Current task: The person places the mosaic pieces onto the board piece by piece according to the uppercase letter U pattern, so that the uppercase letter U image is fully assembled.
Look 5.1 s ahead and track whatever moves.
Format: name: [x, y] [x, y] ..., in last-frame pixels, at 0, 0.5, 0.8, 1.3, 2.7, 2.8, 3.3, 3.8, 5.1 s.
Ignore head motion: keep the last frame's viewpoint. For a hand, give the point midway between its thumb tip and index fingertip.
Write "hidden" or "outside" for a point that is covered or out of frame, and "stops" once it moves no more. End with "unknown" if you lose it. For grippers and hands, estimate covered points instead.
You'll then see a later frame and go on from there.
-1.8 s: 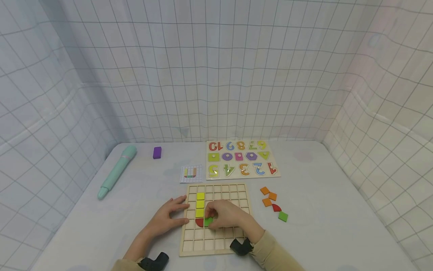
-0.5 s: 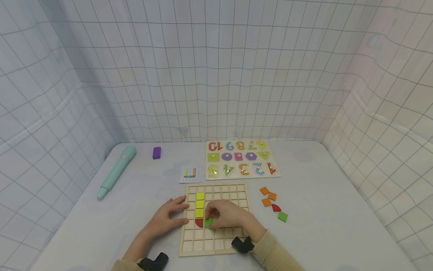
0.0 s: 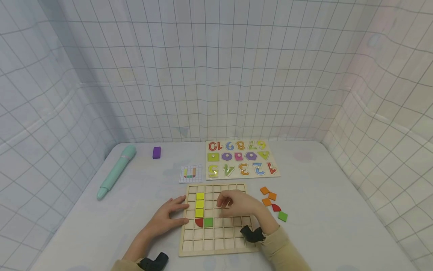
right hand: [213, 211] [237, 197] [253, 195] [267, 199] [273, 209] stops

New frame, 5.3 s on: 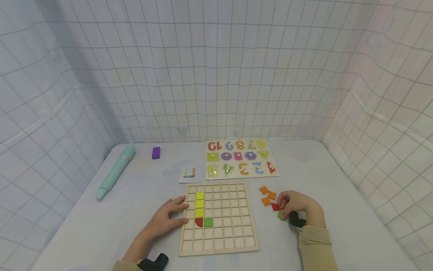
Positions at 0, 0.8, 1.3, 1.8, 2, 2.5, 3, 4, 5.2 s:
green square tile: [280, 214] [280, 204] [281, 202] [279, 196] [277, 193] [266, 185] [246, 187] [218, 211] [217, 220]
right hand: [273, 211] [273, 204] [274, 202] [273, 197] [271, 193] [260, 186] [240, 188] [212, 210] [209, 220]

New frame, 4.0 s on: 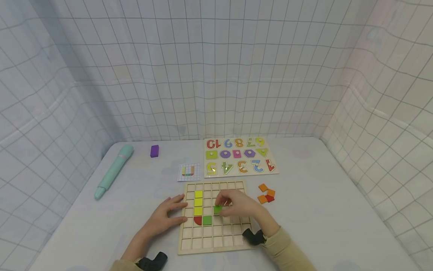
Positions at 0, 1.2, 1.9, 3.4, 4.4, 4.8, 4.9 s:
green square tile: [218, 210] [217, 219] stops
right hand: [211, 209] [209, 219] [209, 220] [243, 194] [262, 191] stops

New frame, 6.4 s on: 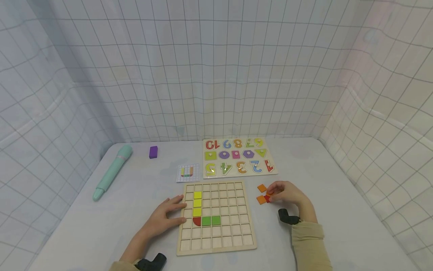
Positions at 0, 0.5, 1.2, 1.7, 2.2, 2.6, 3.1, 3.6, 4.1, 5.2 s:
red quarter-circle tile: [268, 199] [267, 199] [268, 198] [268, 198] [269, 196] [270, 194] [267, 193] [254, 189] [236, 192] [224, 216]
right hand: [261, 195] [260, 195] [259, 198] [258, 198] [260, 198] [261, 196] [258, 192] [248, 187] [231, 191] [219, 212]

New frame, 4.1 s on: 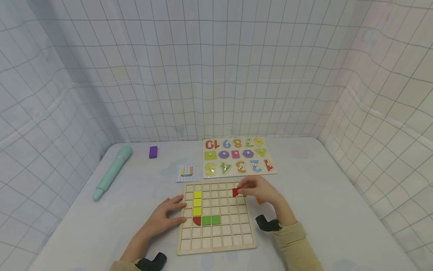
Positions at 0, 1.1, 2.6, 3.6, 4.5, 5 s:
red quarter-circle tile: [235, 192] [223, 216] stops
right hand: [231, 190] [219, 212] [221, 215] [222, 217] [224, 207] [242, 188]

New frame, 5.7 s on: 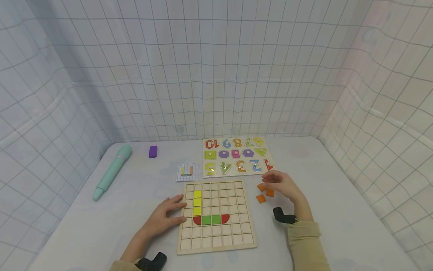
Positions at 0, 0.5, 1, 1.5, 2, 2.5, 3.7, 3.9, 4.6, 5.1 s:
orange square tile: [270, 193] [270, 193] [270, 193] [270, 193] [270, 193] [270, 192] [269, 190] [268, 189] [256, 184] [241, 190]
right hand: [255, 181] [259, 181] [261, 182] [262, 183] [262, 185] [262, 189] [263, 190] [263, 190] [249, 185] [234, 190]

